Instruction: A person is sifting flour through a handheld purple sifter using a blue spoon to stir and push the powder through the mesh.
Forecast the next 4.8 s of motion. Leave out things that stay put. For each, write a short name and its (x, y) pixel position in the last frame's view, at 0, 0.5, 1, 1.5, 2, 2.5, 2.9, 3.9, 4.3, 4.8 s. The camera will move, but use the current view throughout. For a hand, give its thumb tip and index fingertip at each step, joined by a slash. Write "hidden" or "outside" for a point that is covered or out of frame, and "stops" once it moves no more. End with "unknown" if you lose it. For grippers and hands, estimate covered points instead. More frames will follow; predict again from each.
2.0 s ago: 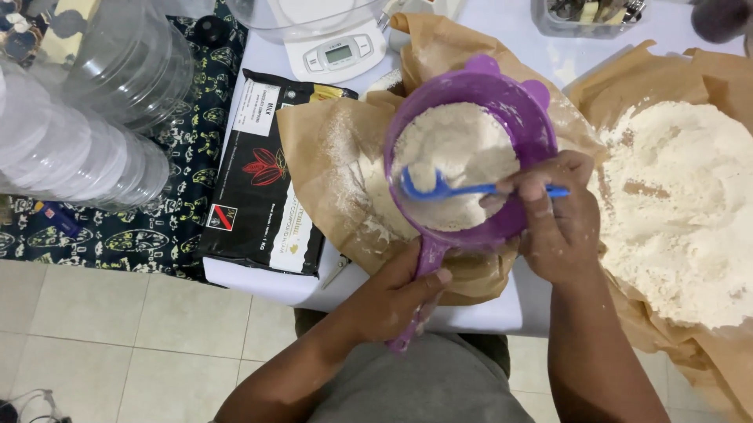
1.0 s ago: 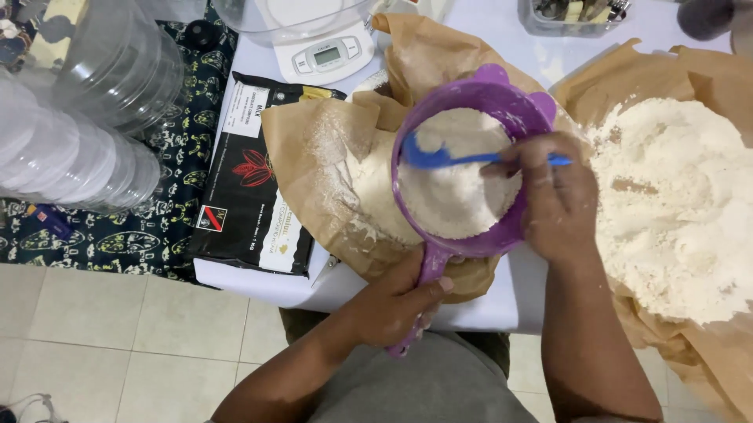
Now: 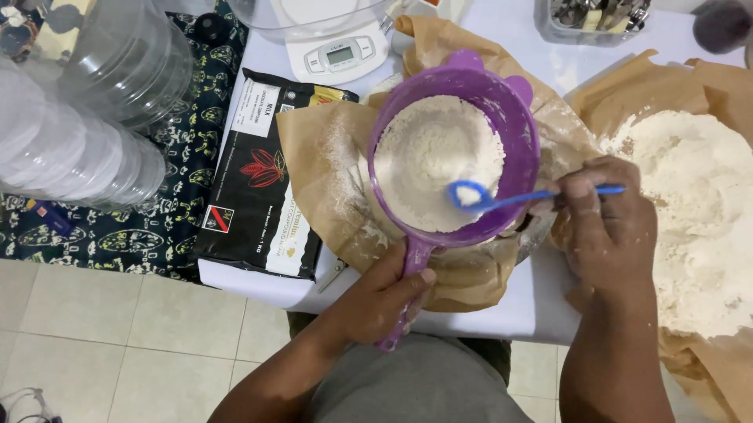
purple sifter: (453, 157) (454, 156) (480, 179) (462, 170) (462, 169) (464, 165) (475, 171) (482, 170) (454, 150) (456, 156)
blue plastic spoon: (520, 200) (474, 218) (474, 190) (536, 163) (531, 203) (511, 210) (482, 201) (529, 148) (540, 167) (528, 173)
left hand: (433, 275)/(440, 259) (433, 276)/(433, 271) (452, 294)/(448, 287) (440, 286)/(441, 279) (432, 282)/(426, 288) (437, 282)/(441, 278) (443, 283)/(449, 278) (449, 287)/(455, 283) (434, 273)/(444, 253) (430, 278)/(436, 266)
right hand: (579, 182)/(562, 189) (532, 208)/(508, 214) (536, 184)/(506, 189) (598, 158)/(580, 161) (595, 171)/(575, 180) (562, 174)/(543, 186) (551, 181)/(522, 188) (595, 143)/(568, 151) (600, 141)/(581, 159) (588, 143)/(568, 159)

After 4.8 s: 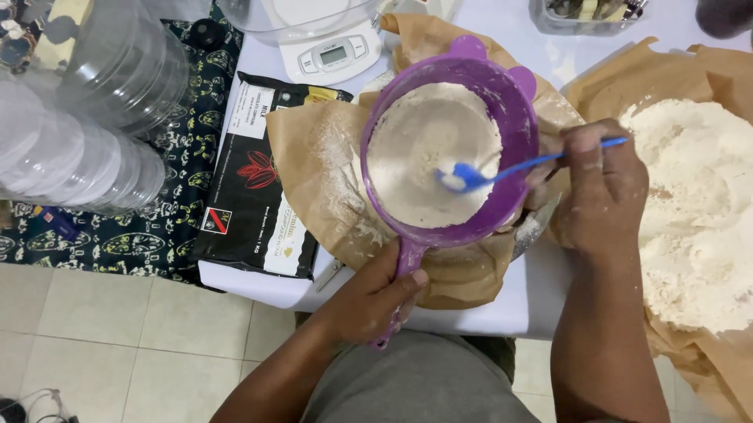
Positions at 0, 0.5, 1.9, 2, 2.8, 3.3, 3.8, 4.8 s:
purple sifter: (448, 152) (456, 157) (476, 166) (474, 167) (476, 170) (470, 169) (474, 165) (455, 146)
blue plastic spoon: (521, 166) (533, 151) (548, 166) (546, 155) (476, 195) (465, 198) (477, 204) (503, 198)
left hand: (425, 275)/(431, 263) (426, 279)/(419, 287) (438, 291)/(444, 287) (438, 292)/(438, 295) (439, 292)/(446, 282) (439, 291)/(447, 270) (438, 287)/(438, 285) (431, 266)/(444, 229)
right hand: (580, 133)/(561, 151) (603, 121)/(583, 137) (623, 160)/(591, 164) (614, 159)/(586, 152) (528, 203)/(489, 202) (506, 230)/(482, 213) (531, 237)/(500, 215) (553, 225)/(523, 209)

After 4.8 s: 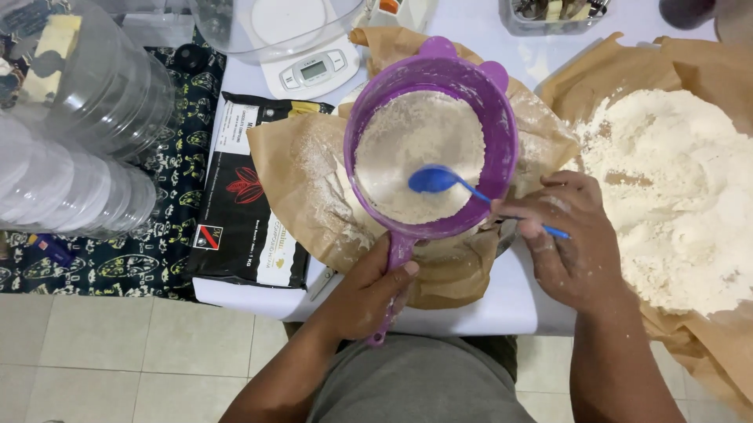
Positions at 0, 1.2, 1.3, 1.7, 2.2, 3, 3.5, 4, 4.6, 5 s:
purple sifter: (431, 148) (444, 170) (441, 169) (430, 164) (435, 163) (440, 165) (443, 167) (434, 157) (433, 153) (425, 150)
blue plastic spoon: (479, 195) (476, 164) (490, 154) (472, 191) (451, 217) (493, 139) (494, 146) (508, 156) (483, 167) (458, 195)
left hand: (415, 266)/(428, 229) (426, 285)/(441, 258) (425, 283)/(436, 267) (420, 279)/(418, 286) (423, 281)/(418, 292) (426, 288)/(427, 287) (426, 286)/(429, 282) (420, 278)/(438, 255) (420, 272)/(437, 251) (418, 265)/(435, 238)
right hand: (528, 218)/(500, 204) (520, 189)/(493, 179) (527, 189)/(503, 168) (521, 214)/(491, 206) (493, 232)/(472, 224) (523, 178)/(501, 161) (532, 177)/(509, 164) (543, 189)/(519, 178) (520, 201)/(499, 177) (509, 218)/(485, 195)

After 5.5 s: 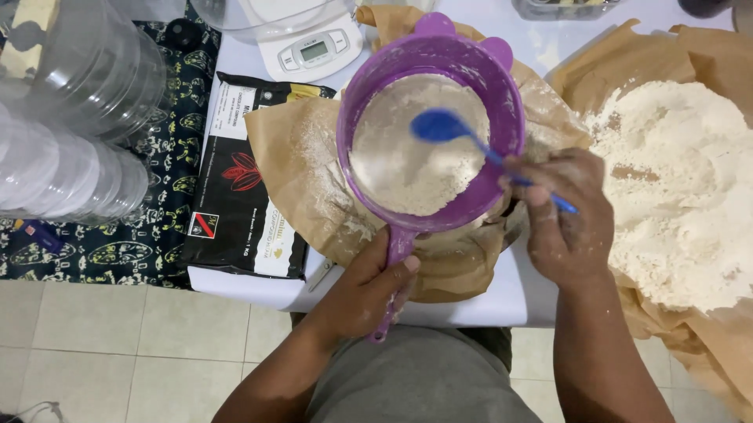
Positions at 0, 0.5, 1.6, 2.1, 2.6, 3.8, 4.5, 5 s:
purple sifter: (431, 133) (446, 141) (442, 137) (442, 140) (453, 143) (455, 148) (433, 137) (447, 138)
blue plastic spoon: (489, 154) (479, 150) (526, 138) (484, 202) (509, 139) (520, 139) (443, 197) (444, 184)
left hand: (417, 261)/(433, 226) (425, 260)/(432, 270) (424, 261)/(441, 237) (428, 257)/(440, 235) (430, 263)/(428, 275) (426, 273)/(414, 279) (407, 257)/(413, 254) (422, 266)/(424, 250)
right hand: (529, 193)/(505, 168) (517, 178)/(487, 157) (557, 181)/(534, 156) (523, 200)/(490, 203) (584, 148)/(536, 142) (565, 163)/(536, 154) (491, 209)/(464, 200) (493, 199)/(462, 194)

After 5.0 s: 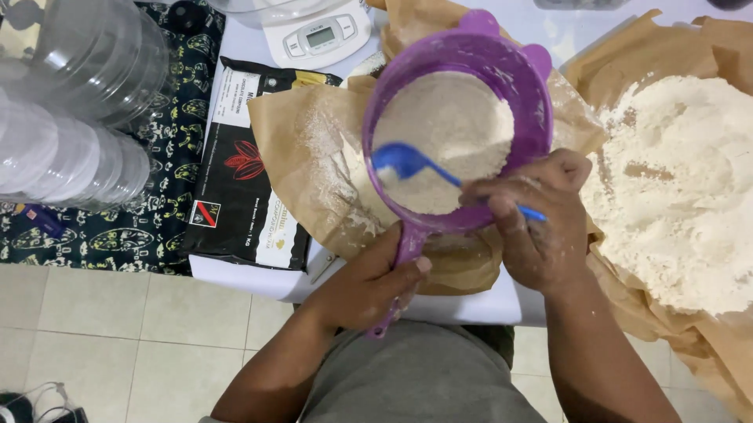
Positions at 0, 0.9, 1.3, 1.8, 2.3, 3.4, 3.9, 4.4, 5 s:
purple sifter: (456, 132) (445, 127) (430, 122) (457, 129) (460, 132) (474, 132) (446, 127) (455, 133) (457, 142)
blue plastic spoon: (452, 179) (500, 166) (510, 155) (470, 156) (484, 115) (466, 143) (514, 167) (488, 173) (497, 141)
left hand: (427, 262)/(429, 246) (414, 253)/(428, 241) (413, 248)/(420, 248) (433, 252)/(441, 258) (434, 256)/(443, 239) (438, 263)/(452, 229) (427, 258)/(440, 229) (440, 263)/(444, 257) (437, 270)/(439, 261)
right hand: (503, 196)/(470, 190) (536, 207)/(514, 186) (541, 177)/(515, 173) (532, 156)/(489, 154) (514, 157)/(494, 132) (505, 177)/(483, 160) (564, 188)/(538, 179) (518, 193)/(496, 186) (521, 154)/(505, 155)

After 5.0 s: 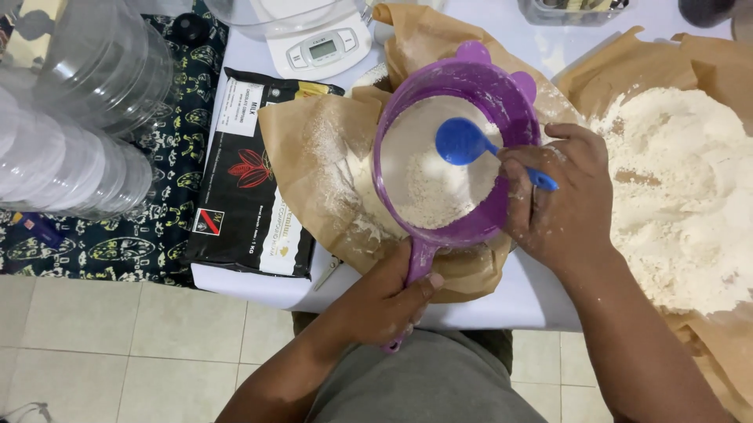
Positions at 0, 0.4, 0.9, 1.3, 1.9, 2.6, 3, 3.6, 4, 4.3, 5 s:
purple sifter: (456, 153) (448, 140) (444, 148) (450, 146) (445, 144) (434, 137) (421, 135) (424, 137) (435, 140) (427, 138) (433, 144)
blue plastic spoon: (495, 152) (495, 163) (500, 137) (472, 173) (482, 186) (530, 161) (498, 193) (512, 153) (475, 179) (468, 198) (460, 196)
left hand: (440, 276)/(440, 268) (431, 267)/(435, 262) (431, 270)/(429, 273) (439, 273)/(436, 276) (434, 274)/(431, 273) (427, 265)/(439, 245) (420, 257)/(433, 230) (423, 263)/(438, 240) (434, 274)/(436, 261) (428, 268)/(437, 241) (429, 269)/(429, 268)
right hand: (518, 163)/(503, 165) (525, 177)/(508, 177) (531, 159)/(511, 154) (504, 194)/(489, 183) (521, 198)/(502, 195) (566, 182)/(546, 176) (538, 206)/(520, 202) (549, 168)/(529, 163) (504, 196)/(492, 191) (503, 206)/(488, 203) (492, 193)/(474, 194)

